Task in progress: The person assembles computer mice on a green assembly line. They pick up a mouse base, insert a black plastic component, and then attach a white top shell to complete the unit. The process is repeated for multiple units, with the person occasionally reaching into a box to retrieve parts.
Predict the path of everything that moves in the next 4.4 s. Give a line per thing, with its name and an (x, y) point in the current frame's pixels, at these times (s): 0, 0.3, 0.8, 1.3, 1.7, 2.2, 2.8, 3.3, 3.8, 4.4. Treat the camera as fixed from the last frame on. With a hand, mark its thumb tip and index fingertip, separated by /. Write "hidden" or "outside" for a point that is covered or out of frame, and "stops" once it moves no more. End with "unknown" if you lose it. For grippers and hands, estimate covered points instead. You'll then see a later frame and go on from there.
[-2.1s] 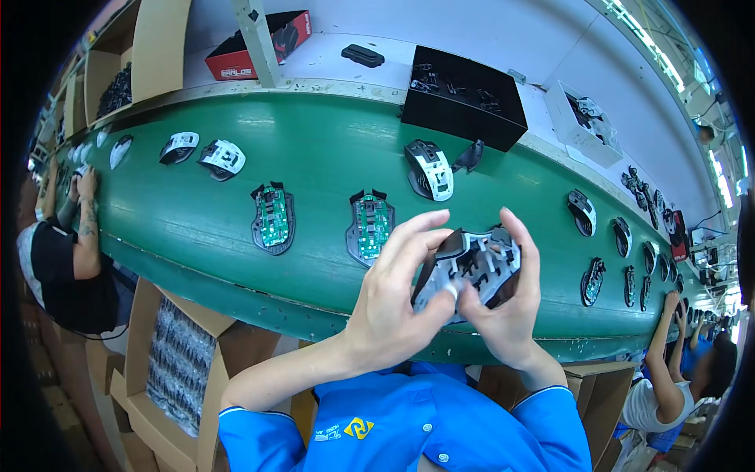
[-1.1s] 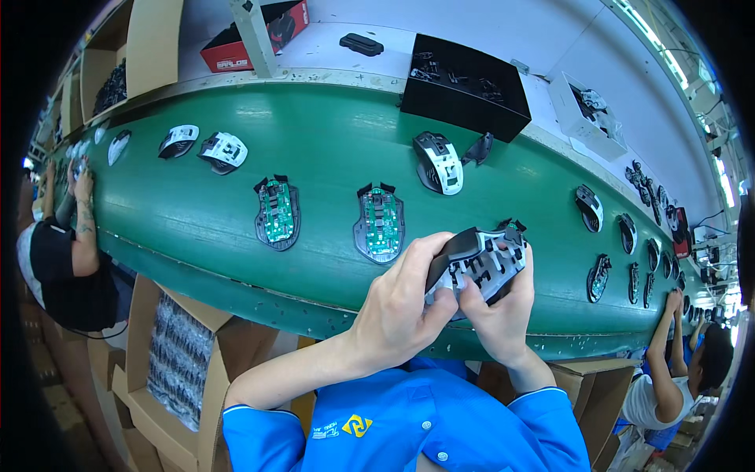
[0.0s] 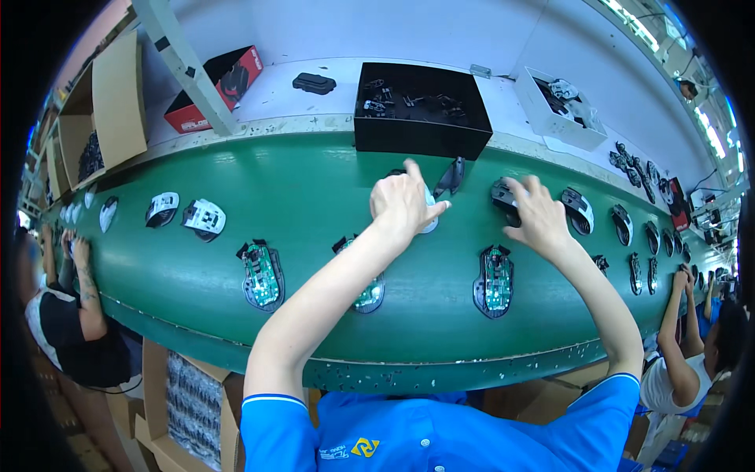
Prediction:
white and black mouse top shell: (508, 199) (526, 211) stops
white and black mouse top shell: (422, 203) (400, 188) (400, 201) (404, 280) (407, 307) (429, 330) (412, 322) (342, 306) (295, 280) (308, 267)
curved black side panel: (451, 178) (452, 187) (450, 250) (419, 319) (433, 342) (450, 363) (424, 359) (345, 342) hidden hidden
left hand: (442, 206)/(409, 166) (391, 217)/(384, 166) (417, 218)/(394, 187) (414, 344)/(381, 229) (410, 362)/(385, 265) (425, 383)/(403, 290) (419, 367)/(395, 282) (311, 342)/(348, 282) (241, 283)/(334, 284) (275, 256)/(344, 251)
right hand: (520, 224)/(510, 180) (464, 183)/(450, 171) (478, 240)/(467, 230) (453, 315)/(444, 290) (465, 327)/(466, 282) (472, 371)/(428, 256) (445, 364)/(418, 260) (459, 169)/(442, 143) (408, 101)/(412, 95) (440, 96)/(440, 99)

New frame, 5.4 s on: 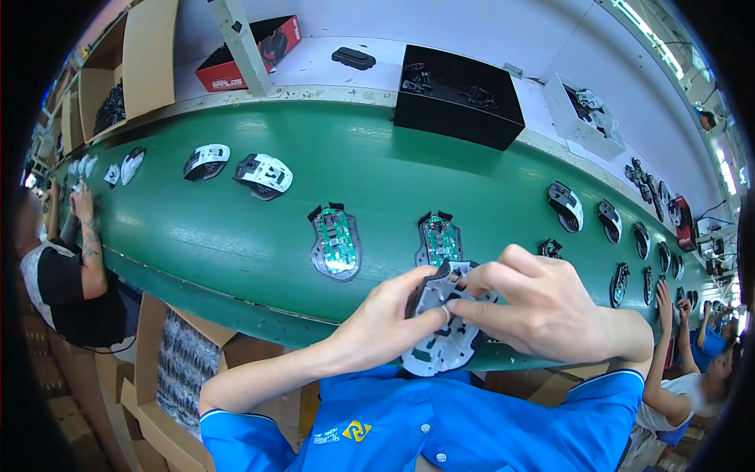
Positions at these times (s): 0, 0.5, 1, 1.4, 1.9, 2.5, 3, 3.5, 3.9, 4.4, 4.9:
white and black mouse top shell: (442, 319) (449, 302) (439, 288) (450, 290) (469, 299) (470, 295) (529, 195) (542, 205) stops
white and black mouse top shell: (263, 175) (263, 175) (263, 175) (263, 175) (263, 175) (263, 175) (263, 175) (294, 176) (289, 173) (282, 170) (264, 164)
small black button piece: (454, 301) (449, 291) (438, 274) (449, 274) hidden hidden hidden hidden hidden hidden hidden
left hand: (444, 313)/(448, 282) (430, 295)/(440, 263) (421, 282)/(429, 253) (428, 285)/(440, 253) (440, 319)/(443, 260) (445, 317)/(443, 257) (273, 243)/(256, 199) (301, 178)/(285, 152) (267, 167)/(248, 148) (281, 183)/(277, 156) (263, 178)/(249, 150)
right hand: (490, 322)/(469, 304) (459, 304)/(461, 238) (452, 307)/(478, 210) (449, 297)/(484, 226) (462, 305)/(494, 243) (463, 307)/(484, 249) (528, 217)/(527, 183) (567, 432)/(571, 433) (521, 413)/(550, 385) (525, 404)/(528, 385) (564, 422)/(567, 411)

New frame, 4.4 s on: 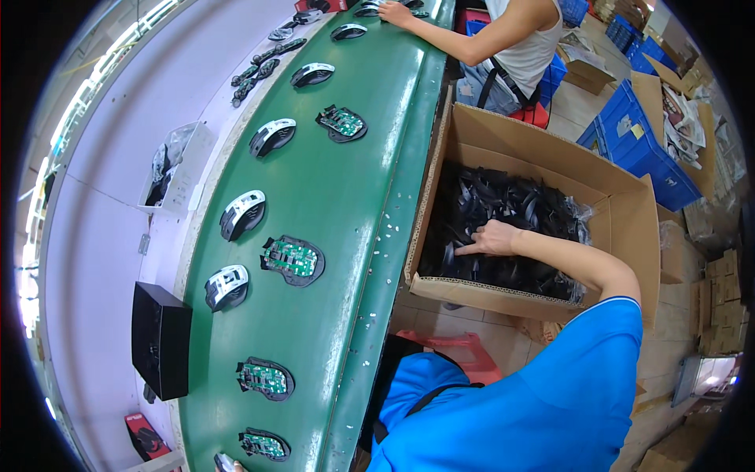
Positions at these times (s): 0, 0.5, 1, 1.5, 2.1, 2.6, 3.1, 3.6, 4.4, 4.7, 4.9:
white and black mouse top shell: (225, 463) (227, 463) outside outside outside outside outside outside outside stops
curved black side panel: hidden (514, 211) (515, 203) (483, 174) outside (261, 467) outside outside outside outside outside
curved black side panel: hidden hidden hidden hidden (263, 468) (243, 456) stops
left hand: (234, 464)/(217, 460) (236, 465)/(218, 468) outside outside outside outside outside outside outside outside outside
right hand: (481, 252)/(456, 250) (511, 215)/(503, 200) (513, 204)/(502, 192) (475, 173)/(458, 156) (256, 471)/(250, 465) outside outside outside outside outside outside

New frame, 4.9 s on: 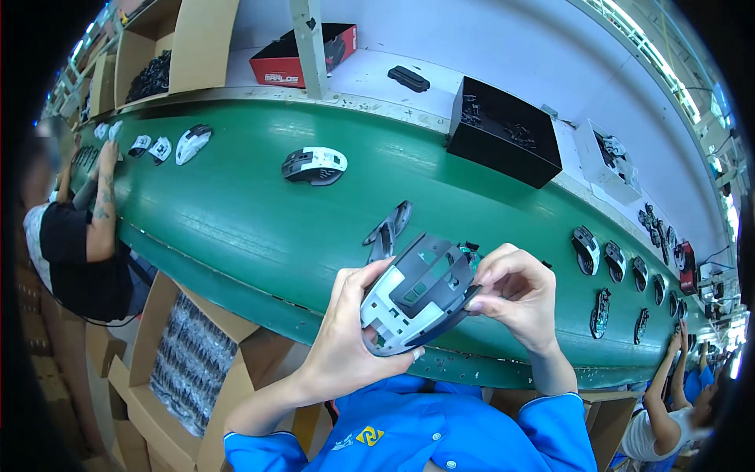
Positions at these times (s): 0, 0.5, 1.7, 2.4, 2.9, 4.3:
white and black mouse top shell: (416, 295) (409, 307) (444, 302) (441, 309) (384, 282) (422, 245)
curved black side panel: (446, 322) (417, 347) (472, 326) (457, 345) (384, 313) hidden
left hand: (415, 353)/(388, 259) (410, 372)/(379, 273) (434, 361)/(427, 267) (437, 362)/(431, 277) (363, 304)/(385, 262) (388, 220)/(440, 247)
right hand: (470, 308)/(481, 279) (453, 336)/(427, 230) (501, 315)/(441, 242) (471, 360)/(451, 258) (516, 195)/(507, 169) (492, 247)/(487, 227)

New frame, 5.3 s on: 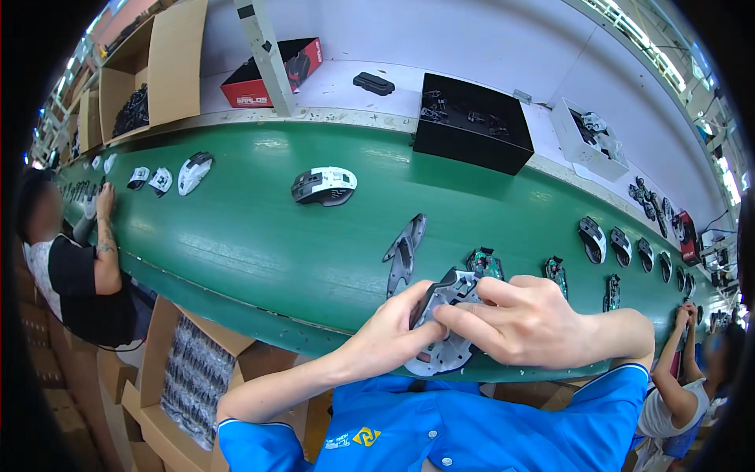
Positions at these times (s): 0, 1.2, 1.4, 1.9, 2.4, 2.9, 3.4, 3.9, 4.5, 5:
white and black mouse top shell: (445, 322) (433, 318) (429, 318) (426, 311) (440, 321) (440, 321) (441, 321) (445, 319) (497, 257) (522, 212)
white and black mouse top shell: (324, 185) (324, 185) (324, 185) (324, 185) (324, 185) (324, 185) (324, 185) (324, 185) (324, 185) (368, 191)
small black button piece: hidden (440, 290) (442, 288) (437, 275) hidden hidden hidden hidden hidden hidden
left hand: (449, 324)/(452, 296) (422, 298)/(432, 266) (423, 297)/(433, 268) (421, 286)/(425, 266) (436, 311)/(442, 263) (433, 316)/(428, 268) (431, 316)/(428, 266) (430, 312)/(424, 269) (391, 293)/(377, 227) (380, 210)/(363, 171)
right hand: (479, 329)/(453, 302) (447, 304)/(456, 236) (445, 302)/(452, 245) (444, 311)/(466, 233) (453, 304)/(483, 240) (448, 306)/(473, 249) (445, 305)/(472, 248) (440, 307)/(468, 257) (506, 254)/(494, 218) (534, 232)/(527, 199)

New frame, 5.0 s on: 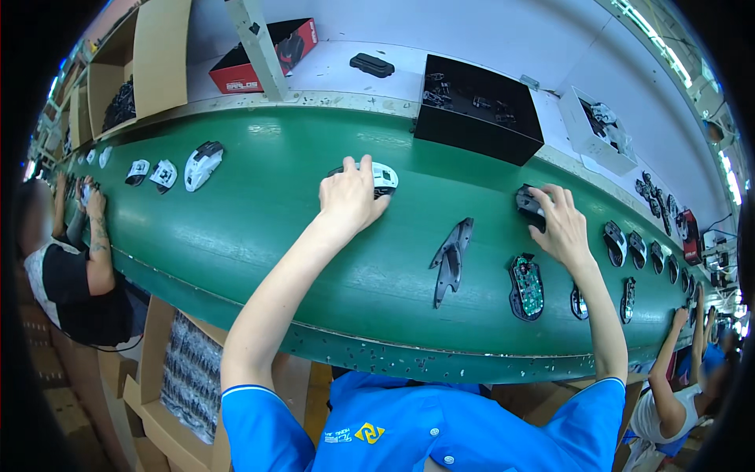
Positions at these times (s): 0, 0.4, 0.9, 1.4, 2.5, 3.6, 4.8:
white and black mouse top shell: (533, 206) (551, 227) stops
white and black mouse top shell: (367, 179) (352, 209) (361, 207) (433, 309) (434, 366) (454, 393) (445, 364)
curved black side panel: (453, 244) (442, 244) (462, 272) (471, 366) (457, 385) (485, 405) (469, 381)
left hand: (380, 200)/(362, 158) (313, 231)/(352, 218) (371, 232)/(343, 195) (411, 347)/(413, 259) (432, 384)/(418, 273) (451, 401)/(441, 313) (436, 385)/(426, 293)
right hand: (542, 226)/(536, 192) (472, 246)/(458, 237) (492, 257)/(482, 250) (510, 336)/(503, 310) (490, 353)/(490, 336) (515, 386)/(476, 268) (496, 363)/(462, 257)

